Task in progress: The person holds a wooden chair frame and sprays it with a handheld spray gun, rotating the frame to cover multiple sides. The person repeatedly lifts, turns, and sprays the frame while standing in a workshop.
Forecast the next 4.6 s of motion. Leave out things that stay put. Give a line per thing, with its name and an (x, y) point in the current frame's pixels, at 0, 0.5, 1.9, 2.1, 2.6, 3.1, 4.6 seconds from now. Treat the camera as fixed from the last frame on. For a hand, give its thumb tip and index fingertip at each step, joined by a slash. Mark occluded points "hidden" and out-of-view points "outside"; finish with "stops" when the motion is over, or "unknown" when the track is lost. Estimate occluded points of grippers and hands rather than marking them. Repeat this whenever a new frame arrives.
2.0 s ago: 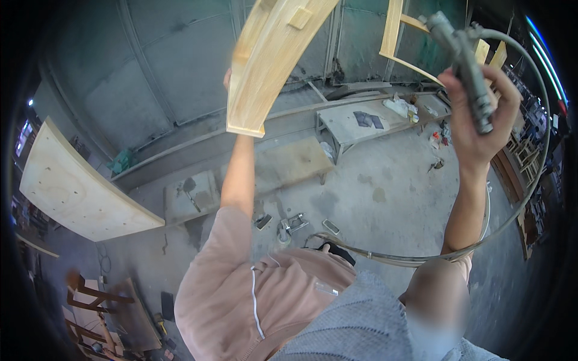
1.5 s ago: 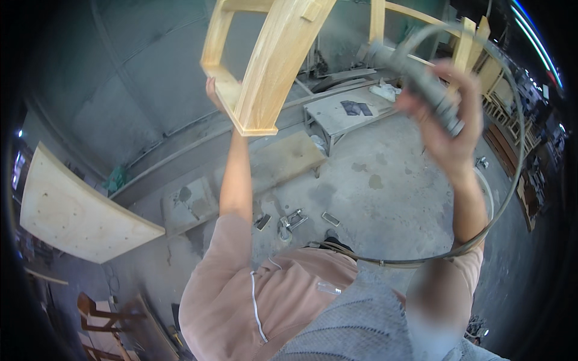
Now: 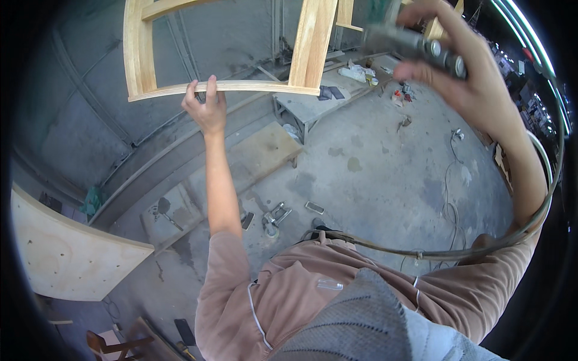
wooden chair frame: (230, 36) (226, 35) (260, 59) (280, 57) (294, 55) (304, 32) (223, 51)
metal spray gun with hose: (415, 45) hidden (429, 93) (364, 94) (357, 81) (473, 82) outside
left hand: (217, 87)/(214, 77) (221, 91)/(224, 77) (205, 112)/(194, 89) (213, 121)/(200, 95) (230, 107)/(202, 93) (211, 76)/(239, 63) (271, 74)/(245, 75)
right hand: (403, 77)/(401, 22) outside (421, 107)/(443, 89) (360, 105)/(374, 86) (342, 86)/(352, 64) (465, 86)/(475, 74) outside

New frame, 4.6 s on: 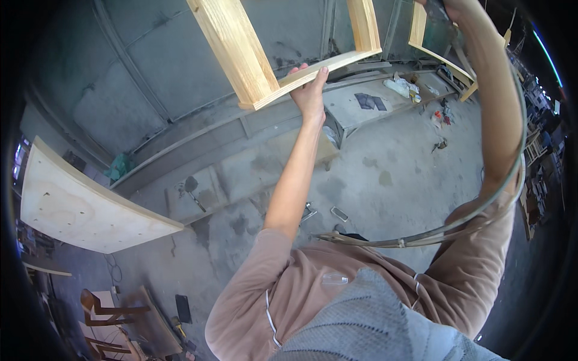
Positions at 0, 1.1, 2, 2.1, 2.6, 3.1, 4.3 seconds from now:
wooden chair frame: (280, 41) (290, 31) (289, 49) (296, 50) (341, 41) stops
metal spray gun with hose: (440, 13) outside outside outside (398, 4) (427, 14) (435, 150)
left hand: (323, 71)/(297, 68) (332, 67)/(326, 66) (328, 68)/(285, 66) (336, 72)/(291, 67) (319, 202)/(302, 193) (269, 251)/(265, 258) (226, 74)/(222, 64)
right hand: outside (455, 84)/outside outside outside outside (411, 21)/(425, 9) (431, 157)/(445, 147)

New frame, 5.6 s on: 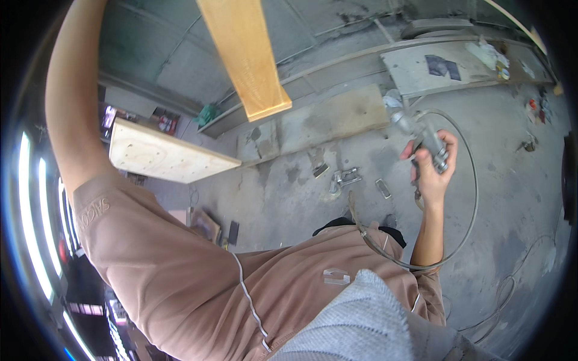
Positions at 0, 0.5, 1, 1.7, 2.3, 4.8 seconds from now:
wooden chair frame: hidden hidden (184, 64) (246, 1) outside (196, 23)
metal spray gun with hose: (420, 134) (303, 101) (370, 32) (411, 66) hidden (485, 56)
right hand: (418, 150)/(432, 134) (300, 113)/(309, 95) (357, 37)/(372, 30) (410, 80)/(417, 59) unknown

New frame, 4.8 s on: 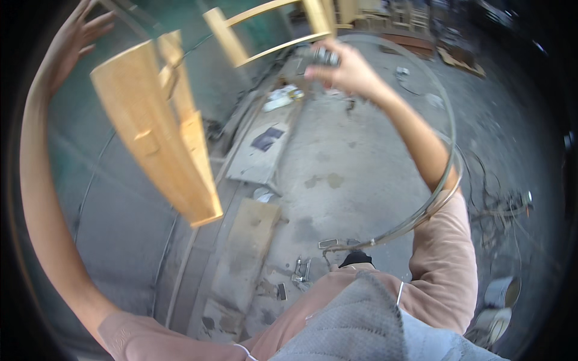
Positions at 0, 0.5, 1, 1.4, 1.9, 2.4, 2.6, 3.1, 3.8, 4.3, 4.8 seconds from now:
wooden chair frame: (161, 131) (162, 149) (162, 149) (162, 149) (162, 149) (162, 149) (204, 116) (191, 121) (192, 136) (192, 136) (174, 133)
metal spray gun with hose: (319, 59) (380, 199) (376, 192) (358, 179) (367, 191) (373, 193) (370, 192) (358, 193) (210, 216) (334, 155) (351, 190)
right hand: (307, 74)/(313, 54) (377, 216)/(371, 192) (407, 181)/(380, 182) (383, 167)/(356, 169) (369, 188)/(361, 185) (372, 194)/(369, 189) (367, 194)/(365, 189) (356, 200)/(357, 185) (207, 228)/(217, 205) (325, 166)/(342, 159) (347, 194)/(359, 184)

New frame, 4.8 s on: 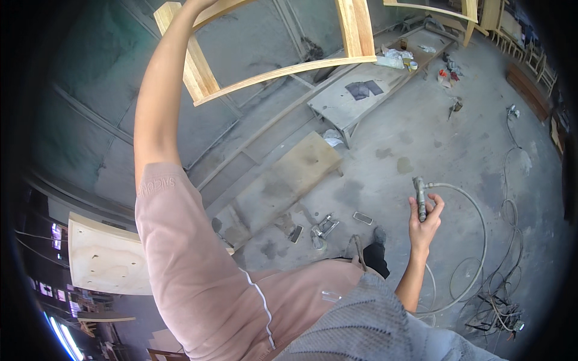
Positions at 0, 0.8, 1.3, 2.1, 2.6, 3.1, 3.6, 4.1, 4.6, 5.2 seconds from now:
wooden chair frame: (271, 41) (293, 43) (303, 50) (340, 80) (349, 88) (358, 71) (268, 36) (268, 36) (268, 36) (279, 31)
metal spray gun with hose: (420, 197) (393, 204) (360, 241) (484, 270) (309, 197) (411, 273) (401, 197) (353, 156) (297, 139) (479, 169)
right hand: (414, 198)/(431, 196) (383, 211)/(401, 199) (349, 249)/(368, 235) (464, 276)/(483, 285) (315, 204)/(316, 195) (395, 279)/(417, 283) (407, 202)/(396, 193) (345, 160)/(348, 147) (289, 149)/(304, 133) (493, 183)/(485, 169)

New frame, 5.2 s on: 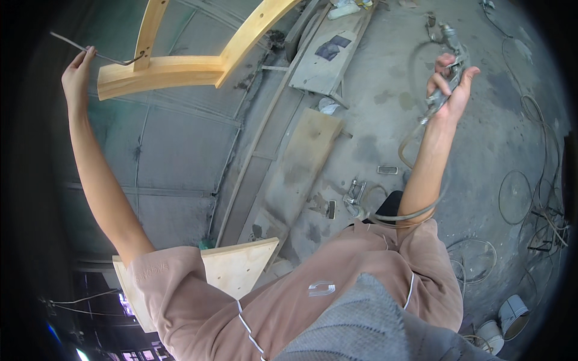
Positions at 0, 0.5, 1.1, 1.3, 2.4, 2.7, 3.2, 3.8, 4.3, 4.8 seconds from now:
wooden chair frame: (194, 50) (209, 41) (196, 47) (195, 43) outside stops
metal spray gun with hose: (449, 61) (311, 67) (333, 51) (352, 44) outside hidden (239, 100) (321, 241) (338, 238) (338, 243)
left hand: (92, 47)/(90, 48) (118, 27)/(115, 24) (121, 41)/(117, 39) (122, 44)/(116, 46) (77, 116)/(64, 114) (269, 174)/(268, 172) (371, 301)/(372, 305) (341, 275)/(348, 273) (374, 243)/(389, 239) (336, 259)/(332, 248)
right hand: (474, 68)/(456, 57) (325, 61)/(309, 65) (341, 37)/(328, 42) (361, 33)/(349, 40) unknown

